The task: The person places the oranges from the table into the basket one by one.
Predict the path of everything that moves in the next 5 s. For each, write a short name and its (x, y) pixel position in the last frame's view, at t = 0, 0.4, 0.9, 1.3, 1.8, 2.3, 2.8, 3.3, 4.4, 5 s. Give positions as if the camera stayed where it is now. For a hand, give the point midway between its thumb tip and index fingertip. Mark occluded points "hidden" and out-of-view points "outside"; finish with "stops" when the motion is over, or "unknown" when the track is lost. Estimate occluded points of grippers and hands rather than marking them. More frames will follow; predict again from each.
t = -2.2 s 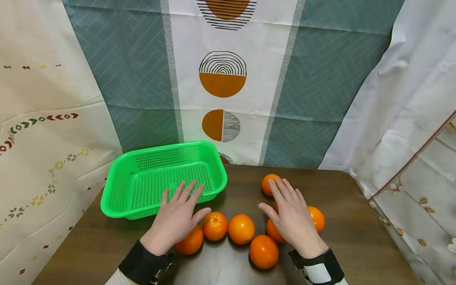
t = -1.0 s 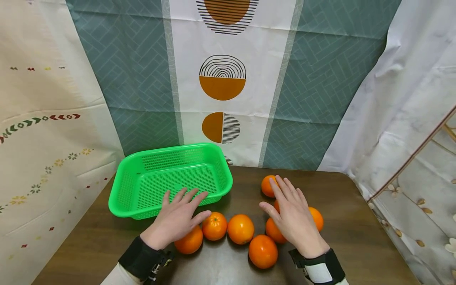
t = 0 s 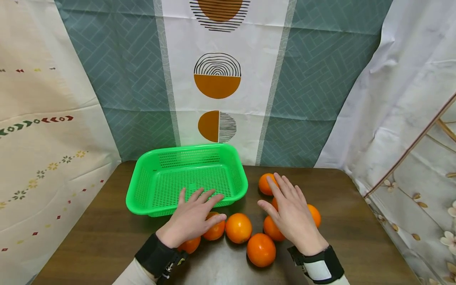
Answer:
green plastic basket: (187, 180) (189, 180) (189, 180) (194, 180) (209, 180) (214, 179) stops
left hand: (221, 206) (189, 190) (167, 186) (173, 189) (186, 188) (191, 186) (194, 186) (195, 184) (204, 241) (199, 240)

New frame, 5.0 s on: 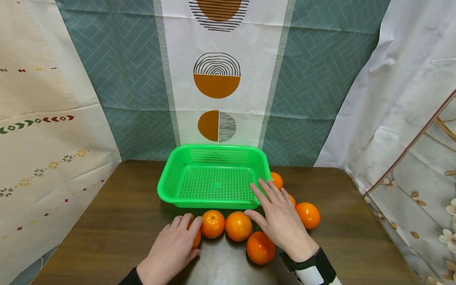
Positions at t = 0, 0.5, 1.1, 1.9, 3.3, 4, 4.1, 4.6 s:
orange: (188, 236) (188, 236) (192, 227) (195, 186) (190, 180) (188, 181) stops
left hand: (198, 238) (195, 239) (201, 228) (202, 186) (195, 180) (193, 181) (193, 181) (195, 184)

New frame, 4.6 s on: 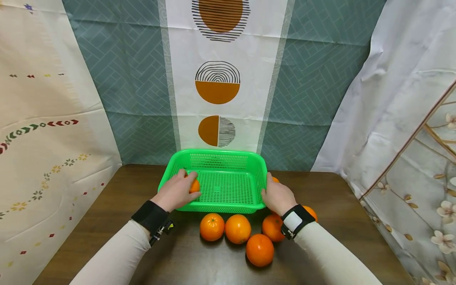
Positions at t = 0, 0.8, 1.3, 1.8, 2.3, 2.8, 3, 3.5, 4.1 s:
orange: (190, 186) (190, 189) (189, 190) (188, 191) (189, 196) stops
left hand: (196, 186) (197, 189) (196, 191) (196, 191) (184, 172) (161, 172) stops

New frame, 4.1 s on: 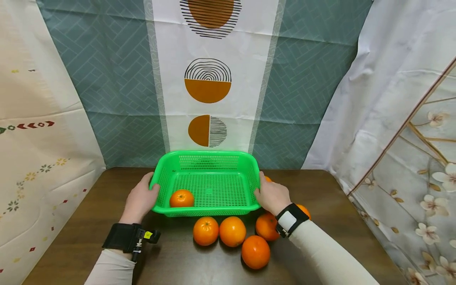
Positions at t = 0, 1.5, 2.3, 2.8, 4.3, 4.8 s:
orange: (299, 216) (297, 216) (296, 216) (299, 216) (285, 196) (279, 191)
right hand: (257, 180) (285, 209) (285, 215) (288, 214) (277, 193) (271, 189)

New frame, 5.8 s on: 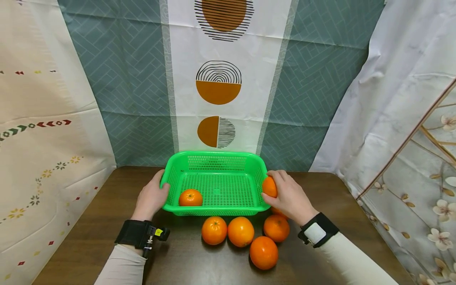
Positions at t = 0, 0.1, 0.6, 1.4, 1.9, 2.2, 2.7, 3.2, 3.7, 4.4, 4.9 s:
orange: (271, 188) (270, 187) (263, 185) (246, 186) (234, 186) (228, 186) (220, 191) (217, 195) (214, 198) (209, 200) (208, 200)
right hand: (263, 185) (261, 184) (253, 185) (236, 185) (224, 187) (217, 188) (210, 194) (206, 197) (202, 199) (198, 198) (198, 198)

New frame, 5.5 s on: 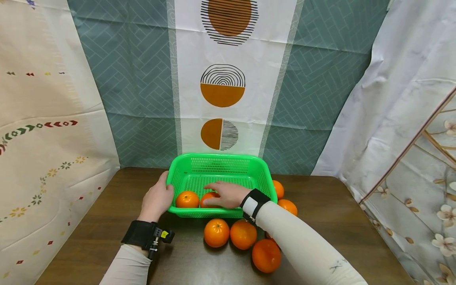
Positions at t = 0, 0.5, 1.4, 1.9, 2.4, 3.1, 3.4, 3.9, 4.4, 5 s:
right hand: (202, 196) (218, 179) (255, 174) (272, 176) (278, 181) (271, 184) (267, 186) (264, 190) (263, 191) (261, 192)

